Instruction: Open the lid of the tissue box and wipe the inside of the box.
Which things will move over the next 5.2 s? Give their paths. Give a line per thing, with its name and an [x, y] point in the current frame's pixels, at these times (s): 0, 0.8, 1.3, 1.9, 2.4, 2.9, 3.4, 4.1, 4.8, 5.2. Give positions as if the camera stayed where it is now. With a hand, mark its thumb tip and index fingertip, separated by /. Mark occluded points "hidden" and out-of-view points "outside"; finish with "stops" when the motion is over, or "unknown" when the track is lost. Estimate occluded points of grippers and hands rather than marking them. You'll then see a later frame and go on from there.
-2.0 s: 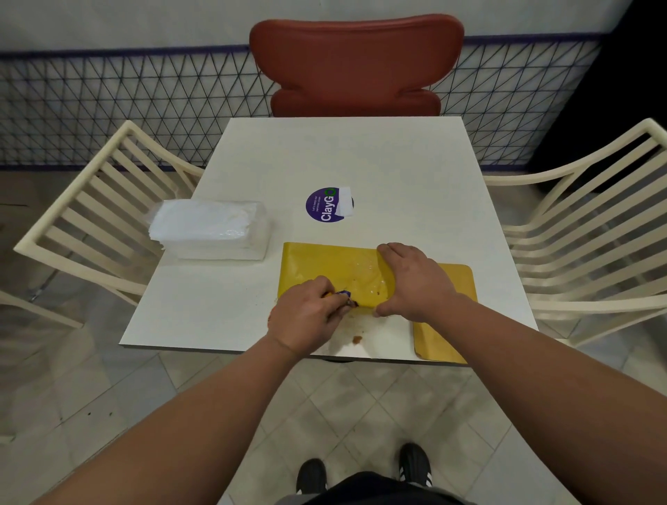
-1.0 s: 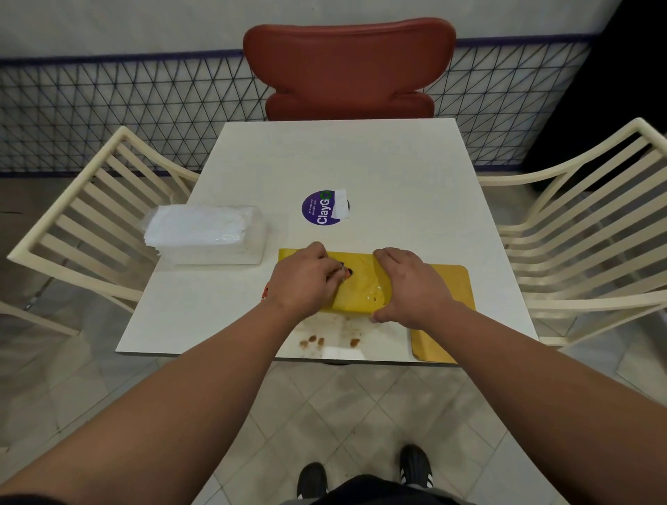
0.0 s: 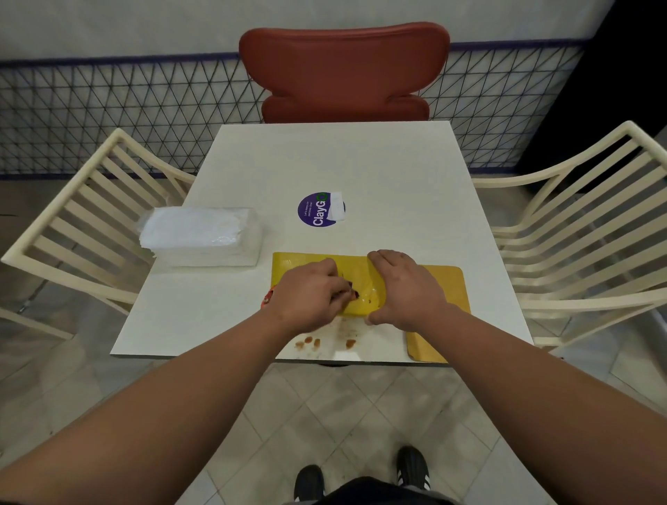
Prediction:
small red patterned scraper: [349, 291] [351, 289] [332, 272] [360, 260] [372, 262] [335, 294] [304, 298] [322, 299] [364, 302] [353, 253]
left hand: [351, 291]/[347, 291] [354, 289]/[349, 289] [332, 270]/[330, 269] [362, 252]/[358, 251] [375, 257]/[372, 257] [337, 299]/[336, 299] [302, 307]/[299, 303] [324, 303]/[319, 302] [368, 308]/[363, 307] [355, 248]/[349, 245]
right hand: [363, 318]/[369, 248] [363, 317]/[370, 248] [364, 319]/[370, 247] [364, 320]/[380, 250] [364, 321]/[379, 251] [364, 318]/[379, 246] [366, 312]/[379, 243] [366, 312]/[379, 241] [381, 315]/[382, 242] [382, 314]/[387, 244]

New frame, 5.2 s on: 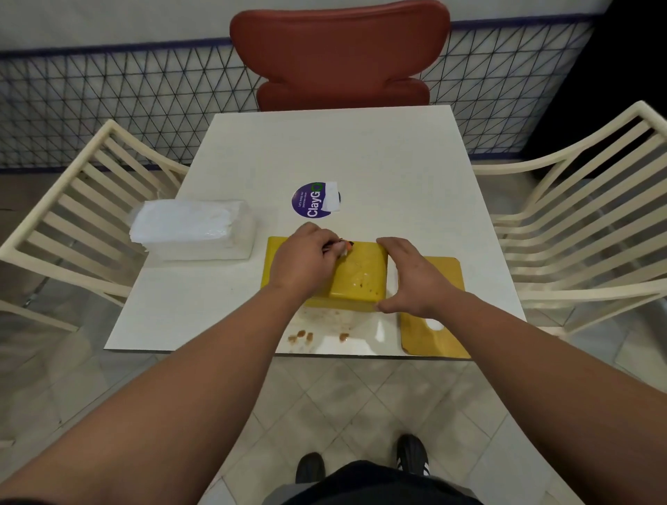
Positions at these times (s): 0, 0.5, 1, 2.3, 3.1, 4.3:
small red patterned scraper: [343, 246] [354, 260] [360, 258] [380, 255] [354, 256] [339, 246]
left hand: [345, 241]/[340, 238] [350, 263]/[349, 256] [359, 266]/[359, 259] [377, 263]/[375, 255] [354, 269]/[355, 260] [337, 247]/[336, 242]

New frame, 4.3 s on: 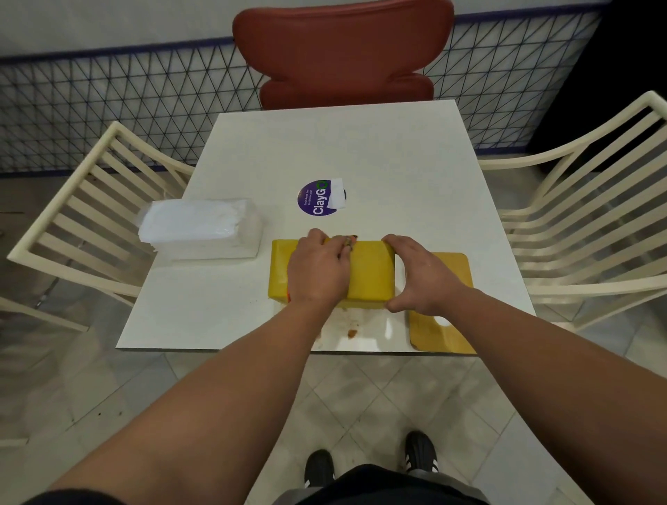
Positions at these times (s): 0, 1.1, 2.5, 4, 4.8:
yellow plastic tissue box: [332, 272] [330, 265] [330, 254] stops
small red patterned scraper: [347, 243] [235, 284] [274, 278] [312, 220] [325, 220]
left hand: [345, 244]/[344, 238] [233, 253]/[237, 257] [275, 231]/[281, 232] [316, 214]/[317, 207] [329, 208]/[326, 205]
right hand: [385, 307]/[386, 233] [296, 292]/[289, 223] [349, 293]/[346, 209] stops

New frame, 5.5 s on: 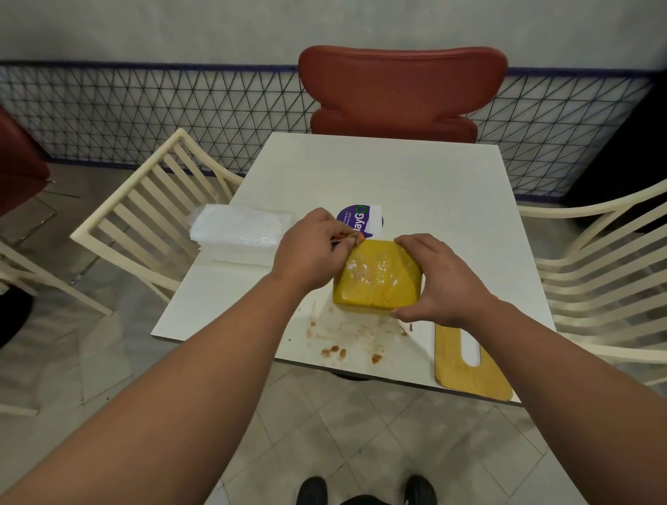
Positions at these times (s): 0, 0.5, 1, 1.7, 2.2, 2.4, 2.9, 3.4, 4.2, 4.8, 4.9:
small red patterned scraper: [348, 237] [338, 246] [335, 265] [345, 287] [359, 287] [382, 285] [367, 286] [349, 248] [355, 265] [338, 243] [341, 246]
left hand: [354, 233]/[354, 228] [344, 246]/[345, 242] [340, 267]/[345, 262] [349, 298]/[353, 288] [365, 293]/[365, 291] [388, 297]/[387, 297] [371, 295]/[370, 294] [351, 243]/[352, 238] [352, 261]/[353, 260] [354, 249]/[353, 228] [360, 261]/[353, 239]

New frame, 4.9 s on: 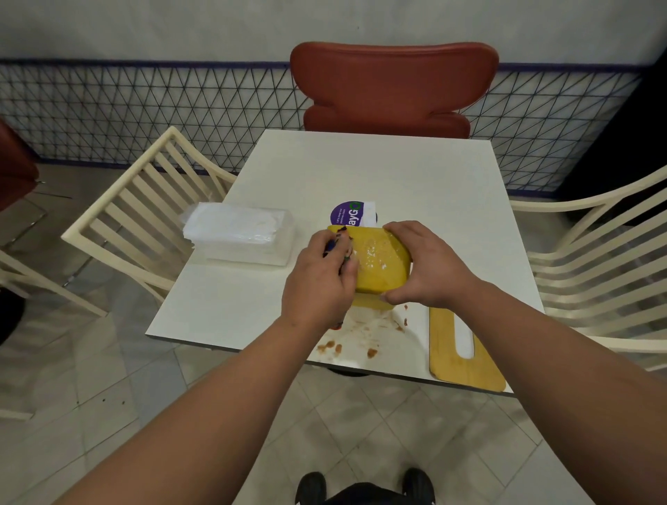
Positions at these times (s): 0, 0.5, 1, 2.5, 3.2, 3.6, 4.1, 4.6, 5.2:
small red patterned scraper: [335, 242] [335, 263] [375, 283] [333, 250] [357, 249] [356, 241] [355, 247] [360, 262] [380, 280]
left hand: [353, 256]/[346, 235] [351, 278]/[348, 260] [375, 303]/[381, 284] [343, 246]/[346, 242] [360, 256]/[363, 252] [357, 247]/[360, 246] [357, 253]/[361, 250] [362, 271]/[365, 269] [379, 291]/[384, 284]

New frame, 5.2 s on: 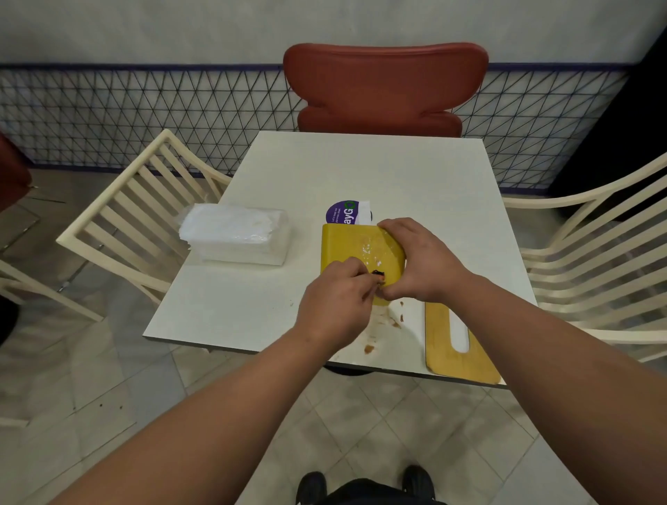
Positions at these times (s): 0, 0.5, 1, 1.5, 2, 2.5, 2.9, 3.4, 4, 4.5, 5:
small red patterned scraper: [375, 276] [346, 258] [357, 229] [344, 224] [351, 226] [378, 223] [373, 222] [399, 252] [362, 252] [332, 251] [389, 239]
left hand: [374, 286]/[379, 280] [348, 262]/[351, 260] [362, 227]/[364, 226] [344, 218]/[348, 218] [354, 223]/[356, 222] [379, 222]/[384, 222] [376, 224]/[377, 224] [397, 247]/[404, 253] [400, 229]/[409, 235] [366, 206]/[368, 207] [391, 243]/[391, 242]
right hand: [375, 292]/[377, 224] [378, 294]/[378, 224] [380, 293]/[382, 221] [378, 290]/[391, 218] [377, 290]/[390, 223] [376, 289]/[390, 224] [375, 289]/[391, 225] [378, 285]/[392, 225] [379, 283]/[391, 226] [378, 283]/[394, 222] [376, 282]/[389, 220]

